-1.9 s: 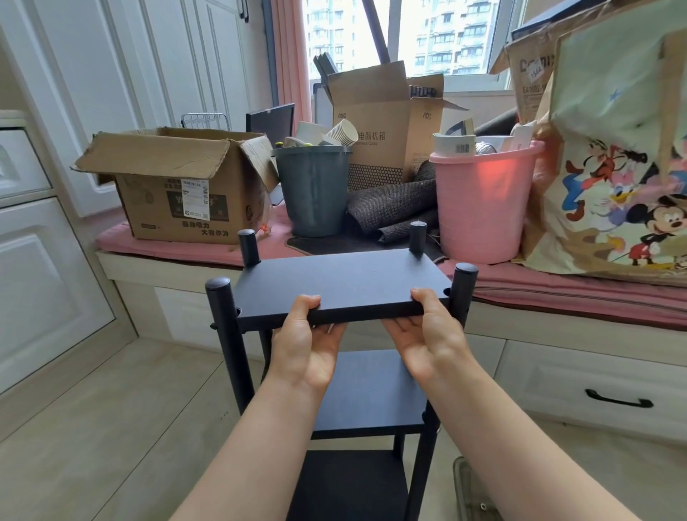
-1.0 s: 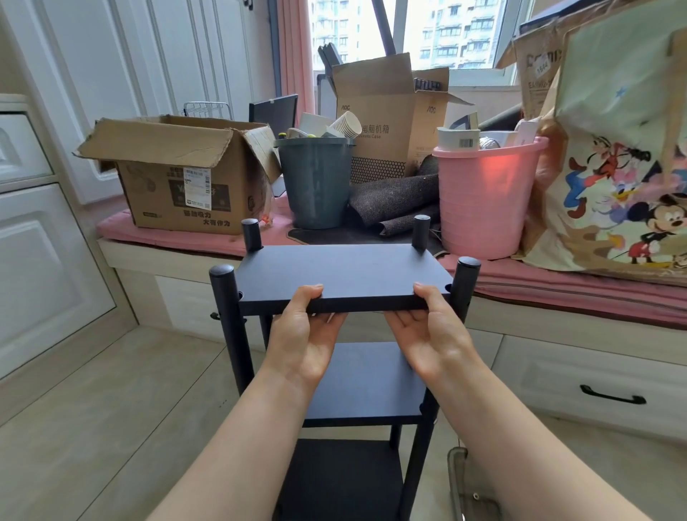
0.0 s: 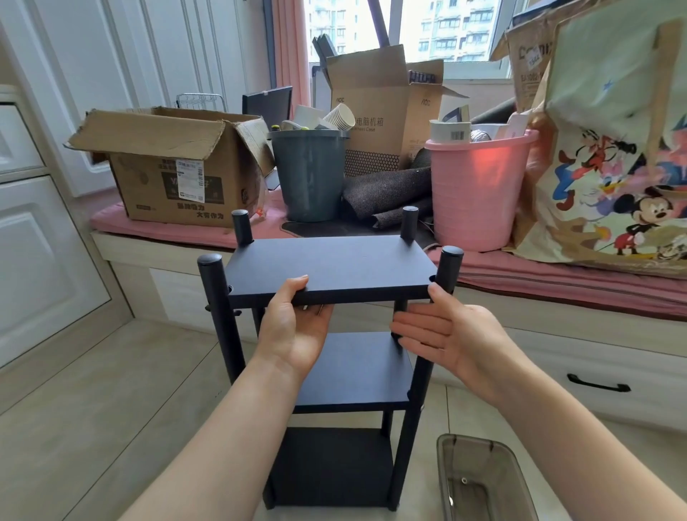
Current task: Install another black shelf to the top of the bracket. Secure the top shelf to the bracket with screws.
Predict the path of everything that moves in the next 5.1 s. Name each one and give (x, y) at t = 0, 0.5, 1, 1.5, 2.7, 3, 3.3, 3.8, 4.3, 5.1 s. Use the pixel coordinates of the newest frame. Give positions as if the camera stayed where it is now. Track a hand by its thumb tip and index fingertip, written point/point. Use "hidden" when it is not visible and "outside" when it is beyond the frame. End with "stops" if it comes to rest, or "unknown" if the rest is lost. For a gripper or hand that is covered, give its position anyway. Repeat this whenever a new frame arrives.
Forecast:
black shelf panel: (330, 266) (344, 270) (350, 273) (351, 273) (356, 269) (333, 273) (331, 269) (341, 268) (373, 264) (397, 271)
black four-post rack frame: (341, 374) (356, 370) (359, 377) (347, 375) (353, 383) (339, 386) (337, 380) (344, 386) (374, 378) (411, 369)
left hand: (314, 275)/(315, 268) (350, 286)/(349, 276) (372, 329)/(364, 322) (212, 258)/(233, 292) (368, 348)/(358, 310) (376, 345)/(360, 314) (378, 356)/(310, 262) (398, 349)/(353, 303) (435, 324)/(387, 288) (451, 313)/(405, 288)
right hand: (425, 287)/(405, 314) (415, 266)/(404, 270) (392, 272)/(386, 269) (394, 275)/(390, 272) (376, 274)/(363, 271) (357, 280)/(350, 278) (358, 278)/(352, 272) (387, 279)/(379, 282) (479, 345)/(462, 347) outside

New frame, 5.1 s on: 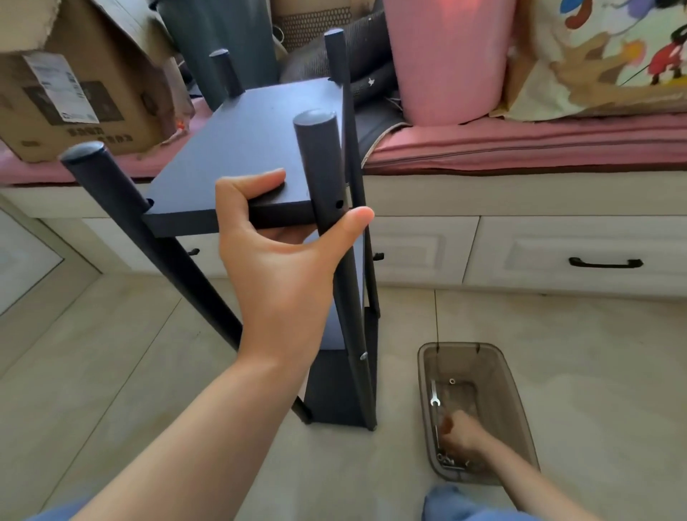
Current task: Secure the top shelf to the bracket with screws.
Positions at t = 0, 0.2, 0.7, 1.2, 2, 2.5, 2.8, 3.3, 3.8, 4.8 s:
black shelf panel: (258, 153) (256, 157) (261, 153) (251, 145) (224, 134) stops
black four-post rack frame: (322, 301) (330, 300) (334, 295) (301, 326) (249, 310) (239, 306) stops
silver screw: hidden hidden hidden (431, 360) (354, 208) (362, 212) (357, 210) (344, 204) stops
left hand: (368, 209)/(283, 180) (368, 209)/(283, 183) (369, 212)/(287, 182) (374, 215)/(297, 187) (371, 214)/(295, 175) (365, 213)/(292, 172) (362, 212)/(289, 169) (335, 212)/(298, 172) (319, 205)/(298, 174) (322, 202)/(297, 170)
right hand: (448, 438)/(449, 442) (439, 435)/(441, 435) (444, 436)/(444, 430) (439, 373)/(438, 379) (374, 229)/(387, 227) (379, 233)/(393, 230) (370, 231)/(384, 228) (345, 214)/(355, 215) (337, 215)/(355, 214) (334, 203)/(362, 209)

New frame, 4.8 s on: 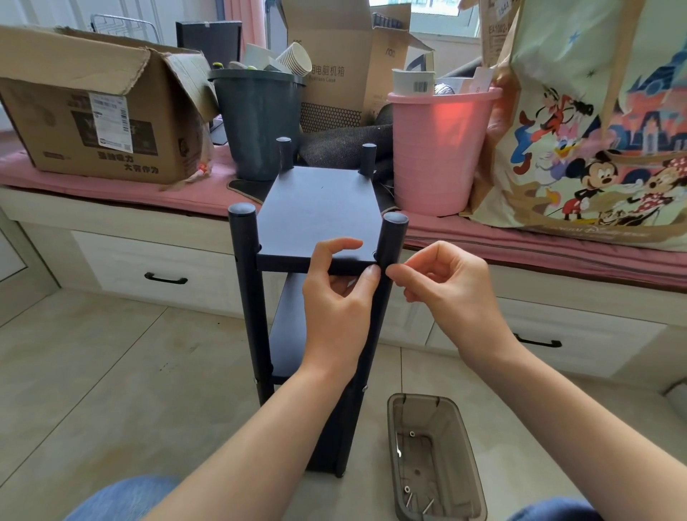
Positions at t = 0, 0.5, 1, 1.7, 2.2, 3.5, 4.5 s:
silver screw: (391, 269) (396, 268) (397, 269) (398, 268) (400, 269) (405, 268) hidden
left hand: (376, 265)/(368, 243) (376, 263)/(367, 242) (377, 265)/(368, 246) (377, 264)/(370, 253) (376, 265)/(373, 258) (379, 265)/(378, 253) (362, 266)/(354, 242)
right hand: (388, 268)/(402, 274) (385, 273)/(404, 275) (399, 268)/(401, 274) (394, 272)/(401, 275) (395, 274)/(403, 273) (403, 269)/(404, 270) (374, 276)/(382, 230)

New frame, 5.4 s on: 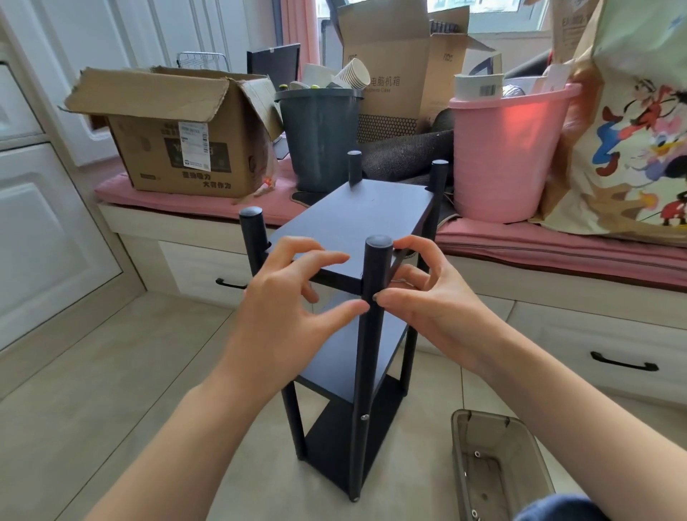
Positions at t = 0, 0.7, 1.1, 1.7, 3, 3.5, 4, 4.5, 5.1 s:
black shelf panel: (354, 226) (353, 226) (360, 226) (400, 227) (408, 234) (390, 231) (372, 222) (348, 221) (343, 239)
black four-post rack frame: (346, 349) (351, 350) (367, 338) (407, 333) (417, 331) (402, 334) (379, 338) (339, 341) (348, 348)
left hand: (367, 305)/(349, 255) (366, 306)/(364, 270) (359, 303)/(357, 266) (409, 292)/(398, 259) (417, 292)/(403, 260) (418, 291)/(405, 256) (405, 291)/(400, 249) (333, 301)/(334, 264) (277, 313)/(285, 275)
right hand: (376, 302)/(385, 245) (392, 257)/(379, 259) (427, 280)/(410, 276) (483, 440)/(478, 445) (479, 493)/(477, 500) (481, 482)/(480, 478) (450, 331)/(447, 341) (351, 291)/(340, 289) (294, 300)/(290, 290)

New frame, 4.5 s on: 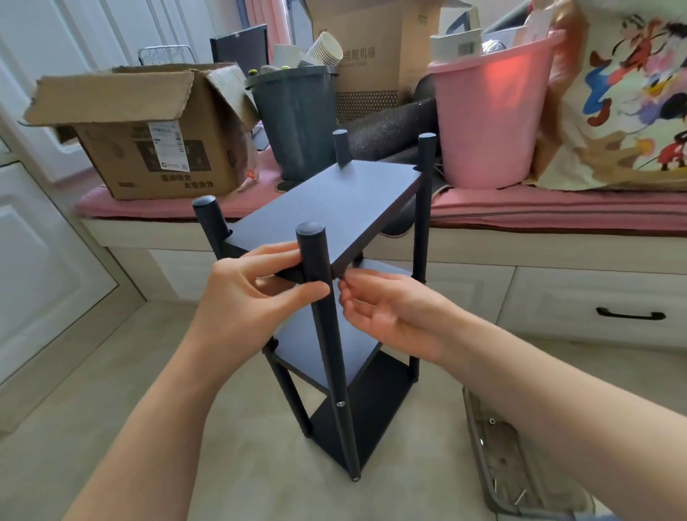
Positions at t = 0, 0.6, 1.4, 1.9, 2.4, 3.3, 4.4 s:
black shelf panel: (327, 206) (325, 226) (301, 204) (290, 202) (246, 229) (265, 234) (275, 234)
black four-post rack frame: (333, 333) (343, 339) (315, 314) (309, 311) (313, 339) (315, 362) (322, 362)
left hand: (321, 292)/(319, 253) (264, 312)/(269, 271) (231, 270)/(238, 239) (231, 273)/(236, 239) (192, 294)/(192, 270) (192, 300)/(195, 265) (196, 305)/(201, 269)
right hand: (342, 279)/(331, 278) (284, 295)/(278, 286) (247, 268)/(230, 274) (252, 280)/(244, 295) (243, 305)/(246, 313) (219, 280)/(201, 275) (211, 283)/(193, 283)

